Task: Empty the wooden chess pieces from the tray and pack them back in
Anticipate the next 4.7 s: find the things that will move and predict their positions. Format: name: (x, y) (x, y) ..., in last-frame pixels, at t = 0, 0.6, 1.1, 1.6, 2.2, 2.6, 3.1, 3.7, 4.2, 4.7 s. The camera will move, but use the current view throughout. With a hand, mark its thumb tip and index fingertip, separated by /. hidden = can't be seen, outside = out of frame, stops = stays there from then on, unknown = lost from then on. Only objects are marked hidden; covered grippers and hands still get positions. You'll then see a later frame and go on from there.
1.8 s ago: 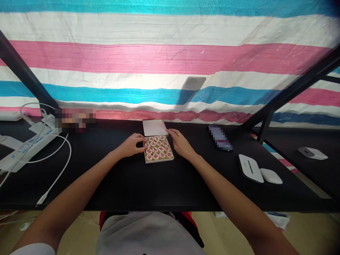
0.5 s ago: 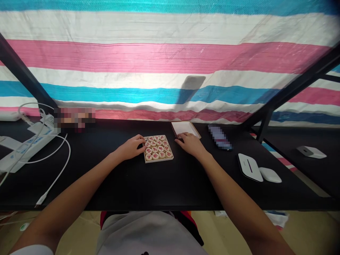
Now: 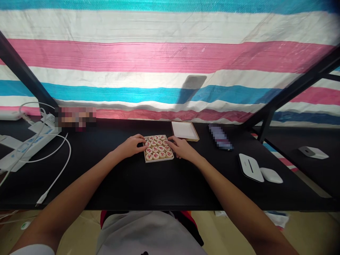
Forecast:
square tray of chess pieces: (158, 148) (155, 145) (154, 141) stops
round wooden chess piece: hidden hidden hidden (144, 134) (135, 136) (134, 134) stops
round wooden chess piece: hidden hidden hidden hidden hidden hidden (145, 142) (142, 141) (141, 139) (138, 141)
left hand: (148, 147)/(147, 146) (146, 140)/(147, 138) (145, 138)/(146, 133) (146, 138)/(148, 138) (137, 141)/(137, 141) (138, 140)/(139, 138) (147, 146)/(147, 140) (148, 145)/(145, 143) (144, 140)/(141, 138) (138, 144)/(138, 141)
right hand: (166, 143)/(166, 142) (167, 144)/(162, 138) stops

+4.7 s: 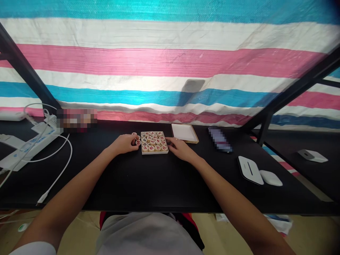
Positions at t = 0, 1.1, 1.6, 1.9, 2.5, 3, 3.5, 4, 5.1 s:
round wooden chess piece: (145, 148) (144, 148) (136, 146) (135, 143) hidden hidden hidden hidden hidden
left hand: (138, 145)/(138, 142) (146, 152)/(144, 150) (137, 148)/(133, 147) (138, 144)/(131, 145) (143, 142)/(137, 144) (149, 146)/(152, 141) (149, 145)/(151, 141) (146, 142)/(146, 141) (139, 143)/(137, 143)

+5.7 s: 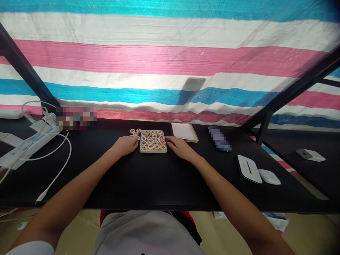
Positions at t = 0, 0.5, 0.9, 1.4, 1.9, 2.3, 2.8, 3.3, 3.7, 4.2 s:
round wooden chess piece: (150, 147) (150, 147) (150, 147) (150, 147) (150, 147) (150, 146) (142, 144) (138, 143) hidden hidden
left hand: (138, 142)/(136, 144) (136, 140)/(135, 141) (147, 150)/(147, 150) (148, 147)/(148, 145) (152, 149)/(150, 149) (151, 149)/(151, 146) (144, 146)/(143, 144) (138, 146)/(139, 145) (140, 148)/(141, 146) (139, 150)/(140, 144)

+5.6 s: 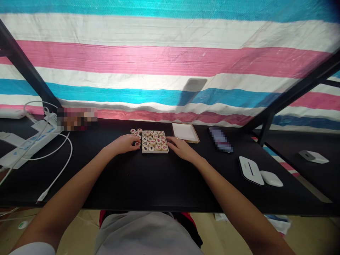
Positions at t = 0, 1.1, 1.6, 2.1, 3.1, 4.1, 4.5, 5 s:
round wooden chess piece: hidden hidden hidden hidden hidden (146, 146) (136, 146) (138, 148)
left hand: (139, 147)/(140, 145) (137, 145)/(140, 141) (141, 140)/(141, 140) (151, 143)/(152, 136) (147, 146)/(148, 143) (148, 148)/(150, 142) (135, 148)/(137, 144) (137, 151)/(139, 148)

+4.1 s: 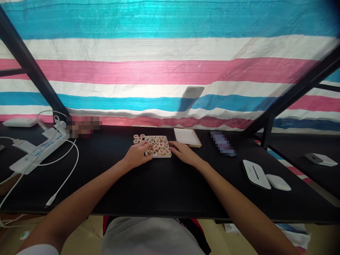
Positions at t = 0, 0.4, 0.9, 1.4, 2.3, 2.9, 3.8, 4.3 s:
round wooden chess piece: (149, 150) (140, 150) (141, 152) (142, 150) hidden hidden hidden hidden
left hand: (151, 152)/(153, 147) (139, 153)/(141, 148) (141, 156)/(142, 153) (141, 154)/(139, 156) (161, 166)/(164, 152) (156, 161)/(158, 156) (155, 164)/(159, 157) (157, 165)/(160, 155)

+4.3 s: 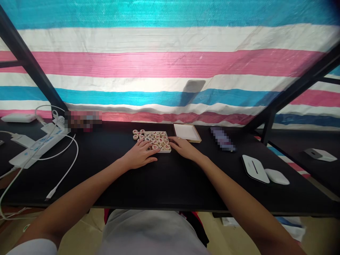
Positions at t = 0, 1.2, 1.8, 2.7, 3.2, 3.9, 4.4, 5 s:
round wooden chess piece: (155, 147) hidden (136, 142) stops
left hand: (156, 159)/(159, 150) (139, 146)/(144, 145) (134, 144)/(138, 139) (143, 152)/(140, 154) (143, 151)/(141, 153) (144, 151)/(142, 154) (149, 152)/(151, 147) (149, 155)/(151, 151)
right hand: (169, 143)/(166, 138) (170, 143)/(166, 138) (170, 143)/(166, 138) (168, 143)/(165, 143) (172, 143)/(164, 139) (176, 146)/(162, 141) (177, 146)/(166, 144) (176, 147)/(168, 149)

